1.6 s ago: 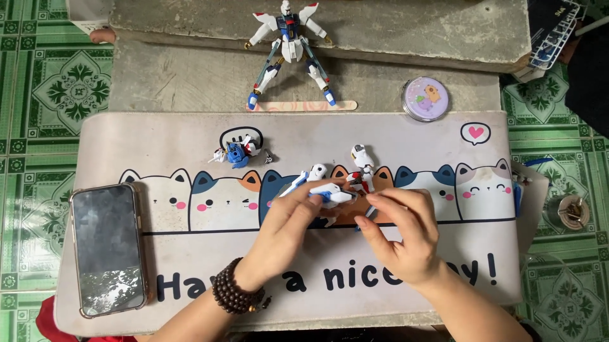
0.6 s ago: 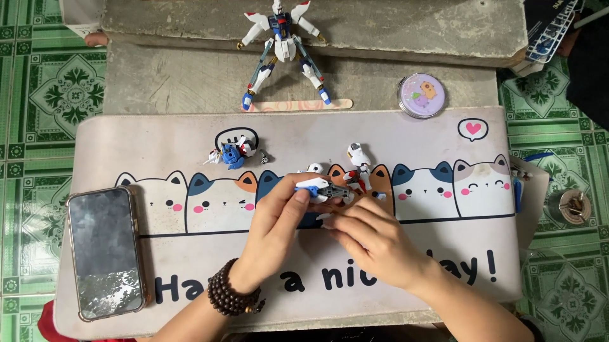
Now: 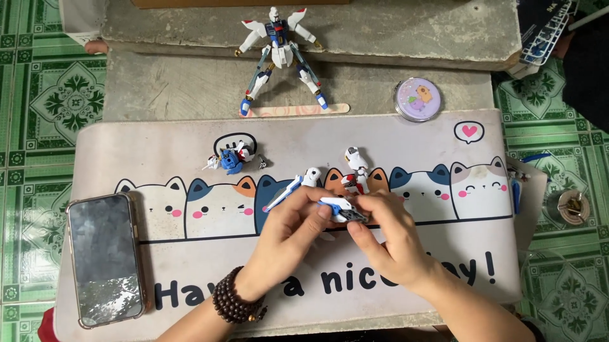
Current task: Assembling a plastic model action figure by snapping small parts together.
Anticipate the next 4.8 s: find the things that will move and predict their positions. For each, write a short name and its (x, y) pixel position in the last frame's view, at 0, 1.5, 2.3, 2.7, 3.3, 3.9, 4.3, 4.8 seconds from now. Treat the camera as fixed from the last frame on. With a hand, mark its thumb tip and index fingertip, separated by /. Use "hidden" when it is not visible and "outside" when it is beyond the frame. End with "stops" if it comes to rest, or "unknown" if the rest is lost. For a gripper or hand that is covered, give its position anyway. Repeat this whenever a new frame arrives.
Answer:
blue, white and grey model shield assembly: (343, 210) (350, 236) (355, 218) (353, 210) (360, 217) (360, 224) (357, 216) (356, 218)
left hand: (327, 210)/(335, 205) (348, 249)/(347, 246) (344, 226)/(340, 229) (341, 216)/(339, 223) (359, 236)/(355, 213) (352, 234)/(363, 218) (343, 224)/(358, 226) (339, 223)/(350, 244)
right hand: (354, 226)/(354, 206) (371, 233)/(358, 224) (362, 222)/(357, 204) (360, 221)/(346, 187) (372, 223)/(359, 202) (369, 225)/(364, 209) (370, 215)/(358, 206) (367, 217)/(356, 209)

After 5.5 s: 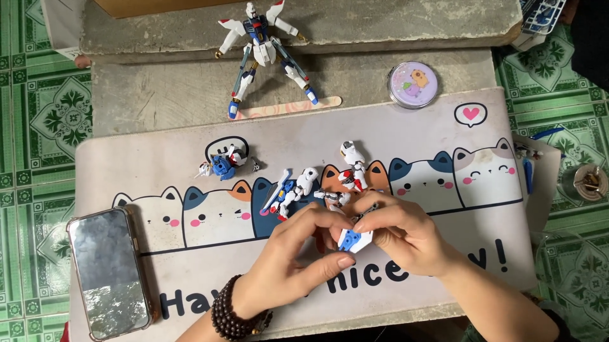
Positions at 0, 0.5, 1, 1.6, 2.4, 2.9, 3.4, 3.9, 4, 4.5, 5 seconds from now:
blue, white and grey model shield assembly: (357, 237) (357, 225) (351, 233) (353, 237) (347, 257) (344, 239) (350, 225) (354, 232) (355, 234) (353, 224) (339, 213)
left hand: (350, 260)/(349, 230) (346, 236)/(349, 232) (354, 248)/(337, 232) (356, 247)/(339, 238) (356, 265)/(338, 250) (347, 252)/(339, 238) (335, 238)/(341, 225) (336, 235)/(330, 240) (337, 235)/(328, 241) (338, 236)/(332, 232) (325, 222)/(331, 208)
right hand: (369, 232)/(360, 226) (371, 229)/(340, 210) (358, 229)/(336, 210) (358, 229)/(341, 222) (359, 237)/(354, 238) (362, 228)/(359, 228) (353, 229)/(350, 218) (354, 239)/(356, 225) (357, 241)/(356, 227) (360, 232)/(355, 217) (350, 218)/(346, 203)

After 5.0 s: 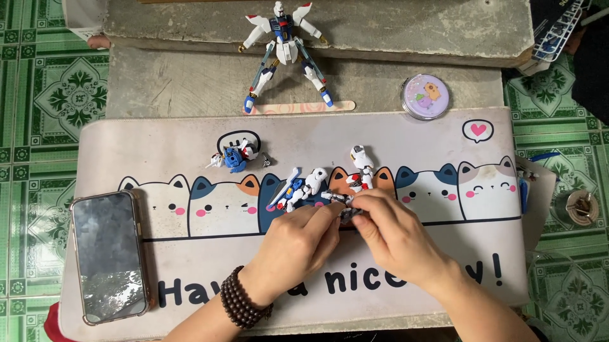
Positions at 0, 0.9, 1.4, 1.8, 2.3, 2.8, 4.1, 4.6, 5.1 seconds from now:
blue, white and grey model shield assembly: (348, 213) (344, 215) (309, 191) (314, 193) (334, 215) (339, 222) (366, 252) (363, 252) (344, 247)
small white armor plate: hidden (330, 237) (330, 237) (336, 233) (370, 209) (358, 226) (372, 259) (375, 260) (397, 252)
left hand: (335, 221)/(341, 208) (330, 211)/(339, 215) (310, 190)/(315, 186) (300, 189)/(318, 188) (330, 214)/(332, 218) (343, 230)/(345, 224) (346, 264)/(357, 248) (345, 262)/(353, 247) (344, 256)/(341, 239)
right hand: (360, 219)/(355, 204) (360, 222)/(357, 205) (345, 230)/(342, 221) (340, 232)/(334, 228) (374, 210)/(366, 193) (369, 227)/(368, 218) (384, 251)/(386, 259) (387, 258)/(388, 267) (403, 264)/(399, 261)

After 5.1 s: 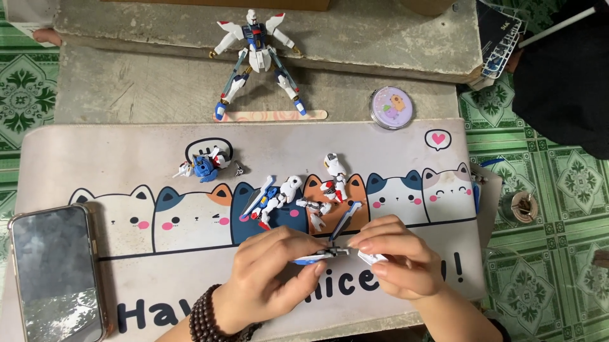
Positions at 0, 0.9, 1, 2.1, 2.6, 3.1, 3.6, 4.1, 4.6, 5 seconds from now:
blue, white and grey model shield assembly: (322, 256) (322, 256) (325, 247) (317, 231) (317, 227) (314, 230) (311, 227) (312, 225) (316, 230) (316, 223)
small white armor plate: (372, 257) (345, 264) (344, 261) (335, 232) (330, 229) (328, 232) (326, 232) (325, 232) (334, 234) (340, 226)
left hand: (322, 264)/(319, 247) (332, 263)/(332, 248) (327, 258)/(331, 240) (319, 233)/(312, 246) (324, 239)/(323, 233) (319, 238)/(322, 232) (323, 229)/(318, 235) (312, 222)/(317, 231) (312, 221)/(311, 241) (307, 223)/(321, 231)
right hand: (378, 269)/(374, 266) (345, 268)/(349, 271) (334, 253)/(341, 256) (343, 231)/(338, 234) (338, 228)/(337, 235) (337, 234)/(339, 242) (334, 235)/(334, 245) (331, 234)/(333, 241) (342, 236)/(340, 242) (348, 231)/(346, 235)

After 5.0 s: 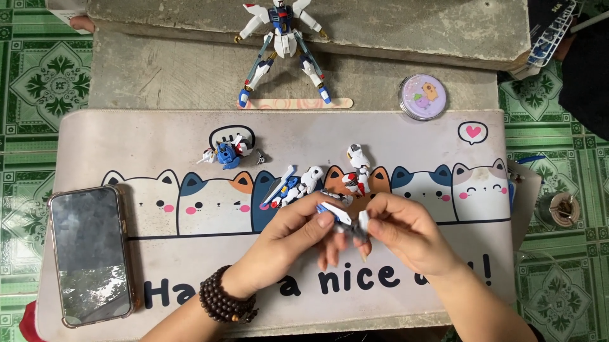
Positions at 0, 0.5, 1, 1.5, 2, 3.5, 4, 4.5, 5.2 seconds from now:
blue, white and grey model shield assembly: (339, 218) (333, 212) (342, 218) (343, 229) (348, 225) (365, 261) (357, 254) (343, 225) (345, 229)
small white armor plate: (364, 221) (371, 223) (360, 218) (362, 231) hidden (365, 266) (355, 257) (352, 220) (347, 218)
left hand: (330, 217)/(343, 225) (327, 218)/(340, 207) (342, 230)/(352, 207) (347, 241)/(358, 215) (346, 237)/(360, 215) (355, 271)/(366, 250) (350, 262)/(356, 247) (352, 236)/(356, 212) (336, 218)/(330, 239)
right hand: (371, 227)/(369, 231) (381, 227)/(380, 223) (370, 227)/(373, 219) (367, 231)/(366, 236) (380, 227)/(367, 227) (383, 258)/(383, 258) (368, 251)/(372, 251) (367, 223)/(366, 217) (364, 222)/(352, 213)

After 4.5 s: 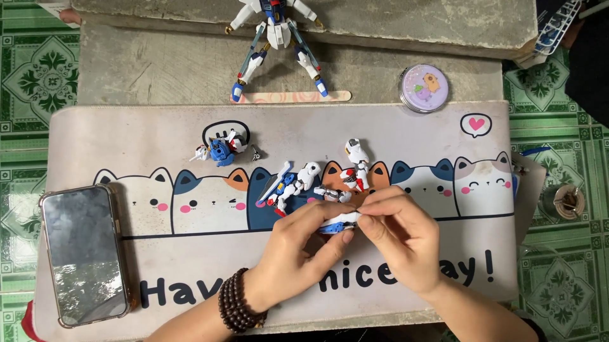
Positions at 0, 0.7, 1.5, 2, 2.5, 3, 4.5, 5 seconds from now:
blue, white and grey model shield assembly: (340, 223) (342, 227) (345, 234) (343, 236) (349, 244) (356, 255) (348, 202) (381, 174)
left hand: (348, 235)/(353, 210) (332, 216)/(327, 237) (337, 220)/(341, 249) (338, 234)/(342, 241) (343, 251)/(353, 232) (346, 260)/(342, 255) (282, 178)/(295, 160) (329, 221)/(337, 211)
right hand: (364, 221)/(364, 214) (362, 220)/(349, 210) (369, 222)/(363, 218) (362, 236)/(349, 223) (366, 247)/(359, 232) (369, 254)/(365, 246) (362, 211)/(348, 187) (392, 185)/(393, 183)

